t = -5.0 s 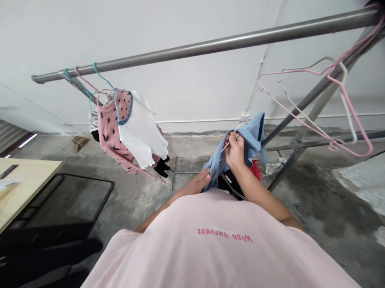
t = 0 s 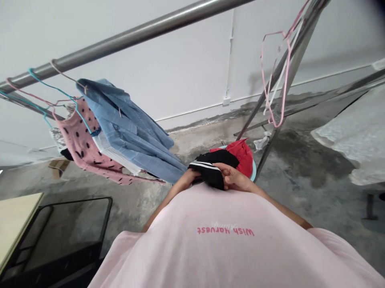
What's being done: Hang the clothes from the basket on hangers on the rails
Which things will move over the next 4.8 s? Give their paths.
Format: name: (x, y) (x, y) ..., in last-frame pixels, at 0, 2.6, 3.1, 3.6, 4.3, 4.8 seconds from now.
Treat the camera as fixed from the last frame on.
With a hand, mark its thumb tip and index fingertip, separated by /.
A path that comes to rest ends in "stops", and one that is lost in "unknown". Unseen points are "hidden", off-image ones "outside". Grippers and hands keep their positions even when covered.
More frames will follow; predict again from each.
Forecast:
black cardigan with white stripes: (214, 168) (198, 171) (191, 162) (215, 172) stops
pink hanger: (278, 72) (278, 72) (278, 72) (278, 72) (278, 72) (266, 66)
left hand: (202, 174)/(203, 168) (178, 164)/(182, 157) (153, 153)/(161, 144) (194, 166)/(201, 163) (192, 166)/(199, 163) (191, 167)/(195, 167)
right hand: (226, 181)/(210, 168) (223, 184)/(223, 180) (251, 150)/(247, 152) (285, 144)/(285, 142) (282, 113)/(288, 106) (280, 106)/(279, 100)

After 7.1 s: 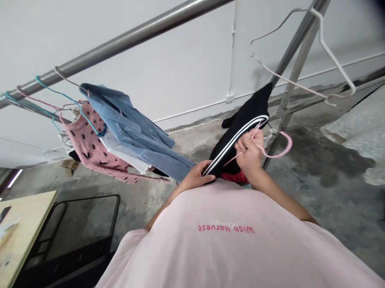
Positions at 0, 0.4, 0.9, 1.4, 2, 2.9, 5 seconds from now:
black cardigan with white stripes: (239, 132) (237, 137) (229, 144) (240, 144) (237, 141) (148, 165) (175, 125)
pink hanger: (253, 144) (235, 144) (240, 141) (241, 132) (221, 141) (113, 105) (146, 88)
red jacket: (236, 177) (236, 177) (236, 177) (236, 177) (236, 177) (236, 177) (238, 157)
left hand: (214, 177)/(216, 163) (212, 180)/(212, 168) (187, 165)/(191, 158) (214, 183)/(216, 163) (212, 176)/(213, 172) (109, 171)/(111, 157) (198, 177)/(195, 180)
right hand: (247, 133)/(252, 137) (226, 135)/(237, 137) (230, 133)/(243, 132) (233, 126)/(244, 129) (214, 142)/(221, 139) (231, 168)/(233, 169) (251, 150)/(250, 150)

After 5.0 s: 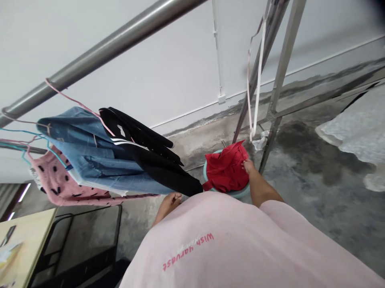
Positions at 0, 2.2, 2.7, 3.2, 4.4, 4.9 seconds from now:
red jacket: (227, 168) hidden (193, 198) (205, 195) (180, 204) (181, 196)
white hanger: (256, 84) (256, 84) (256, 84) (256, 84) (234, 79) (218, 187)

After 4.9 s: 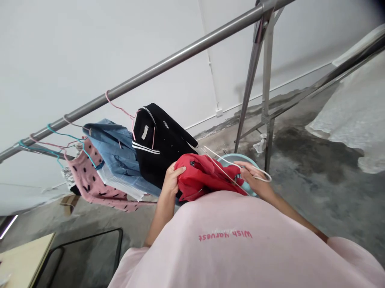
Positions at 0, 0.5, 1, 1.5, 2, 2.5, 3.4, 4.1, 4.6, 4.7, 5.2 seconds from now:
red jacket: (205, 176) (216, 177) (222, 146) (261, 125) (306, 147) (293, 161) (253, 156) (263, 165) (245, 162) (246, 161) (221, 165)
white hanger: (235, 168) (230, 173) (235, 156) (259, 141) (245, 154) (261, 134) (228, 142) (235, 145) (237, 142) (243, 140) (219, 134)
left hand: (186, 168)/(184, 161) (210, 179)/(210, 163) (211, 181)/(217, 175) (201, 177)/(208, 174) (225, 180)/(218, 159) (209, 174)/(213, 167) (214, 168)/(205, 168) (202, 166)/(198, 160) (198, 164)/(191, 158) (204, 168)/(200, 159) (197, 165)/(192, 166)
right hand: (240, 170)/(234, 164) (233, 171)/(229, 168) (229, 157)/(230, 156) (253, 130)/(247, 129) (231, 149)/(225, 147) (244, 130)/(243, 129) (217, 140)/(220, 144) (224, 144)/(225, 148) (231, 140)/(231, 142) (236, 135)/(237, 137) (221, 144)/(225, 127)

